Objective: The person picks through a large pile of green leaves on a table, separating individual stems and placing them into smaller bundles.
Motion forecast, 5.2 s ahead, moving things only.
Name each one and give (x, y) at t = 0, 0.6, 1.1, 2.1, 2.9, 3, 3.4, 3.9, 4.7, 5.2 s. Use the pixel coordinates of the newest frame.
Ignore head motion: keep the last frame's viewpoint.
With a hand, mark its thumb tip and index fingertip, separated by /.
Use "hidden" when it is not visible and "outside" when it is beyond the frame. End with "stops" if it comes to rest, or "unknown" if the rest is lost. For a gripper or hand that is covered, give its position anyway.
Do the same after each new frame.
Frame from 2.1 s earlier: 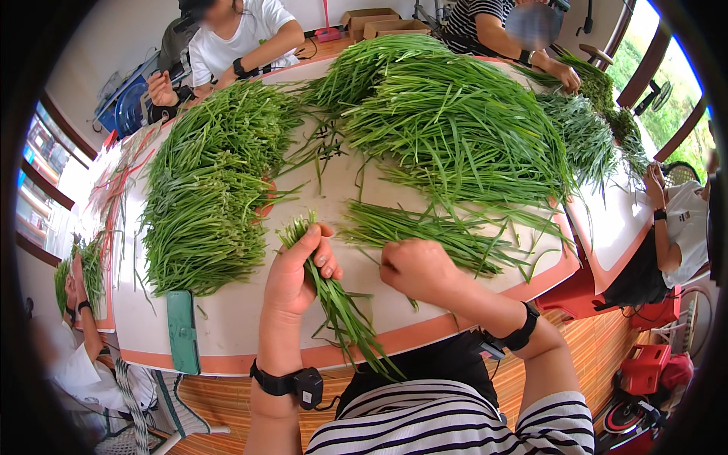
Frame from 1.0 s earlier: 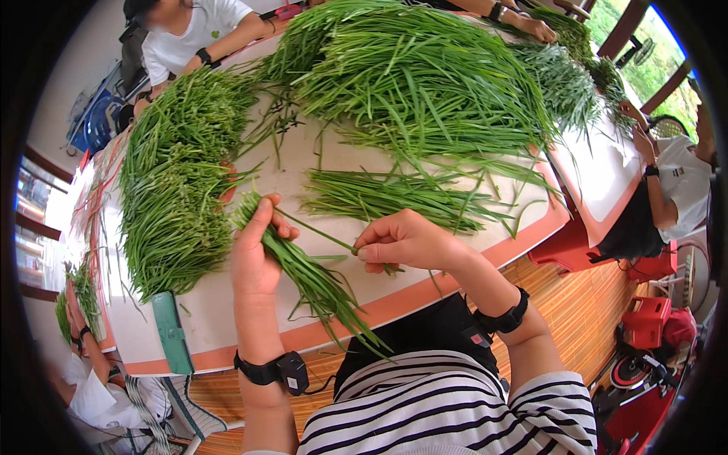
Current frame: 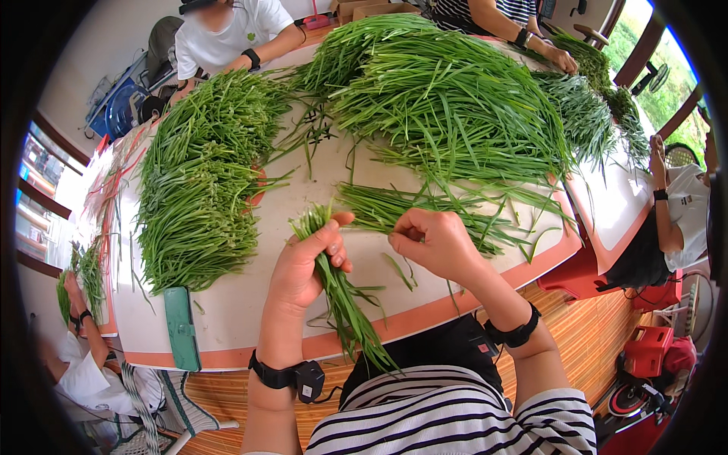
thick bundle of green chives: (337, 287) (331, 278) (334, 275) (331, 274) (328, 278) (337, 281) (338, 282) (334, 273) (340, 278) (331, 272)
left hand: (331, 221)/(346, 217) (310, 214)/(323, 212) (304, 209)/(317, 202) (312, 212)/(327, 205) (297, 211)/(311, 204) (316, 217)/(332, 206) (320, 217)/(335, 217) (305, 209)/(319, 212) (323, 215)/(335, 208) (304, 210)/(319, 207)
right hand: (396, 241)/(401, 235) (390, 259)/(387, 245) (389, 211)/(393, 203) (367, 235)/(366, 227) (428, 218)/(426, 209) (406, 223)/(401, 211) (373, 255)/(369, 244) (389, 221)/(387, 210) (368, 233)/(368, 217) (417, 201)/(417, 193)

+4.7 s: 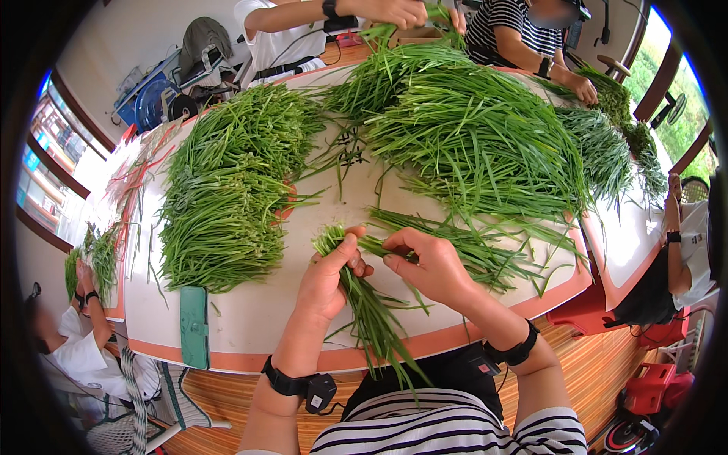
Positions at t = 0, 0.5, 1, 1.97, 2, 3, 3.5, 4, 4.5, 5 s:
thick bundle of green chives: (362, 298) (353, 291) (367, 303) (166, 260) (153, 249) (223, 185) hidden hidden hidden hidden
left hand: (351, 237)/(363, 231) (334, 231)/(348, 229) (366, 249)/(375, 242) (130, 179)/(145, 179) (119, 168)/(135, 169) (243, 174)/(227, 156) (289, 268)/(280, 242) (270, 303)/(254, 288) (260, 301)/(253, 292) (263, 315)/(258, 311)
right hand: (393, 258)/(393, 242) (441, 231)/(442, 224) (383, 262)/(385, 257) (455, 314)/(459, 314) (454, 314)/(458, 314) (448, 304)/(455, 306) (438, 376)/(442, 369) outside (400, 397)/(401, 381) (472, 261)/(472, 246)

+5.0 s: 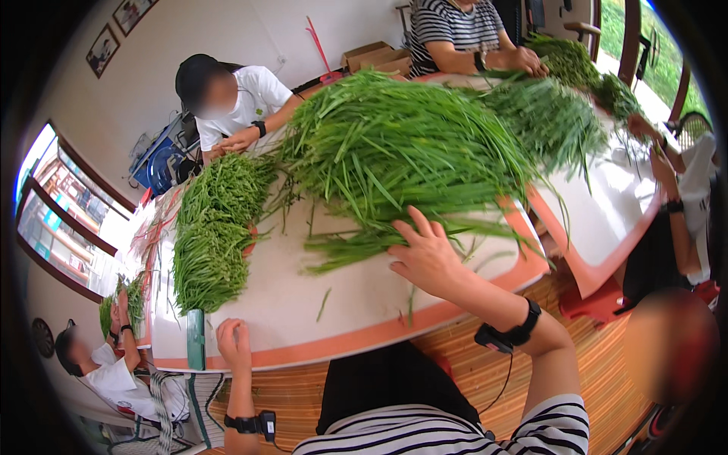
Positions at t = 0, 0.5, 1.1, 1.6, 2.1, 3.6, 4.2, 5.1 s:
thin bundle of green chives: hidden hidden (322, 237) (299, 261) (311, 282) (306, 297) (313, 294) (314, 290)
left hand: (242, 328)/(239, 325) (278, 274)/(292, 280) (293, 246)/(305, 246) (286, 249)/(294, 244) (302, 258)/(307, 252) (297, 248)/(308, 252) (298, 247)/(310, 248) (303, 249)/(317, 250)
right hand: (394, 268)/(394, 254) (353, 249)/(353, 246) (331, 245)/(334, 238) (377, 258)/(381, 255) (354, 249)/(356, 242) (365, 268)/(364, 263) (348, 249)/(353, 245) (329, 260)/(334, 255)

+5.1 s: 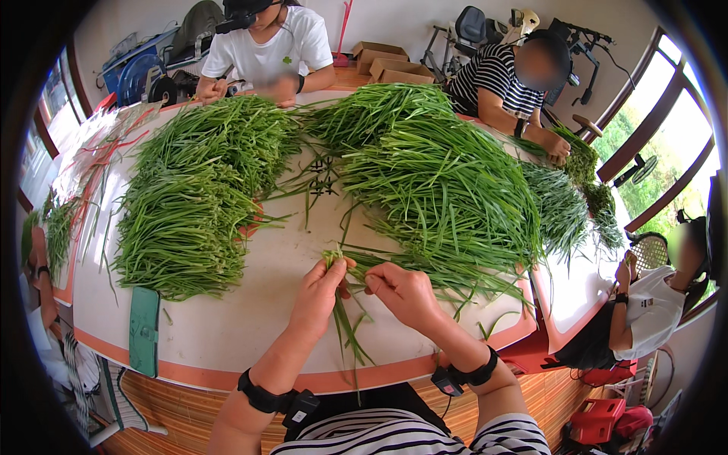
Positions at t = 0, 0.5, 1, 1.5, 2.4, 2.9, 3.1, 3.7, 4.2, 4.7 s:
thin bundle of green chives: (342, 311) (346, 314) (345, 318) (324, 306) (333, 307) (327, 304) (330, 304) (338, 308) (313, 293) (331, 314)
left hand: (341, 259)/(353, 264) (343, 262)/(356, 261) (349, 264)/(361, 268) (306, 242)/(319, 246) (322, 250)/(334, 249) (315, 247)/(329, 251) (314, 247)/(327, 251) (332, 252)/(345, 254) (285, 236)/(299, 237) (320, 248)/(331, 251)
right hand: (371, 281)/(372, 275) (363, 267)/(362, 250) (363, 280)/(368, 240) (379, 288)/(379, 277) (360, 279)/(362, 272) (364, 271)/(367, 267) (364, 267)/(367, 260) (365, 268)/(369, 254) (402, 274)/(409, 278) (357, 276)/(360, 272)

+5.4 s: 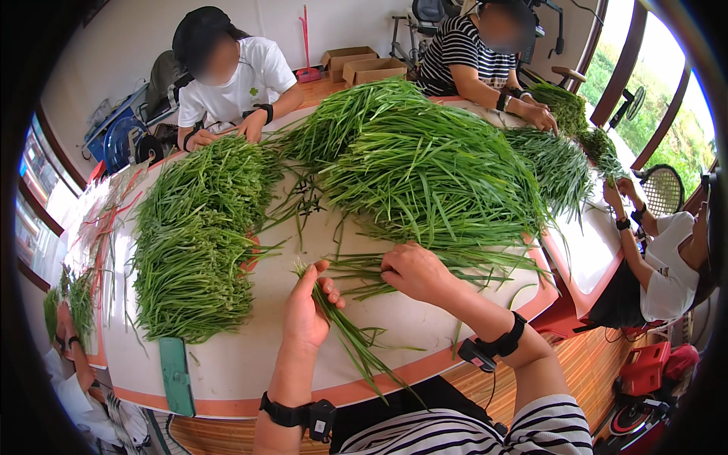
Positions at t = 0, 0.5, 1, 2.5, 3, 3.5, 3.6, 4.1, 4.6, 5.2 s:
thin bundle of green chives: (345, 325) (356, 330) (354, 328) (354, 335) (354, 327) (346, 321) (351, 319) (345, 313) (337, 307) (354, 330)
left hand: (311, 266)/(325, 266) (340, 275)/(355, 278) (326, 271)/(338, 269) (345, 277)/(356, 281) (335, 276)/(348, 270) (313, 267)/(323, 253) (315, 267)/(325, 254) (315, 264)/(329, 256) (308, 251)/(325, 241) (326, 271)/(340, 258)
right hand: (385, 273)/(389, 266) (386, 279)/(388, 271) (390, 303)/(387, 296) (420, 279)/(405, 263) (385, 324)/(371, 310) (390, 334)/(378, 318) (389, 331)/(378, 316) (382, 319)/(377, 311) (405, 280)/(378, 292) (410, 276)/(374, 295)

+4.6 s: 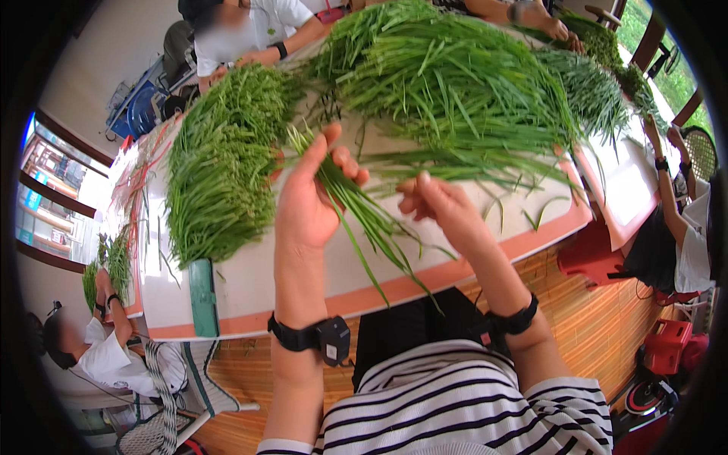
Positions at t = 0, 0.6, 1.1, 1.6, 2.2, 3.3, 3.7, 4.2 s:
thin bundle of green chives: (350, 197) (366, 220) (380, 223) (378, 218) (372, 231) stops
left hand: (318, 139)/(336, 130) (334, 154)/(350, 142) (345, 163)/(363, 149) (354, 163)/(372, 156) (344, 170)/(358, 167) (344, 170)/(359, 169) (362, 173)/(378, 171) (351, 171)/(365, 167)
right hand: (424, 173)/(399, 191) (426, 164)/(389, 185) (390, 214)/(381, 217) (391, 206)/(395, 217) (437, 184)/(435, 177) (419, 168)/(419, 162) (398, 205)/(401, 193) (442, 178)/(436, 179)

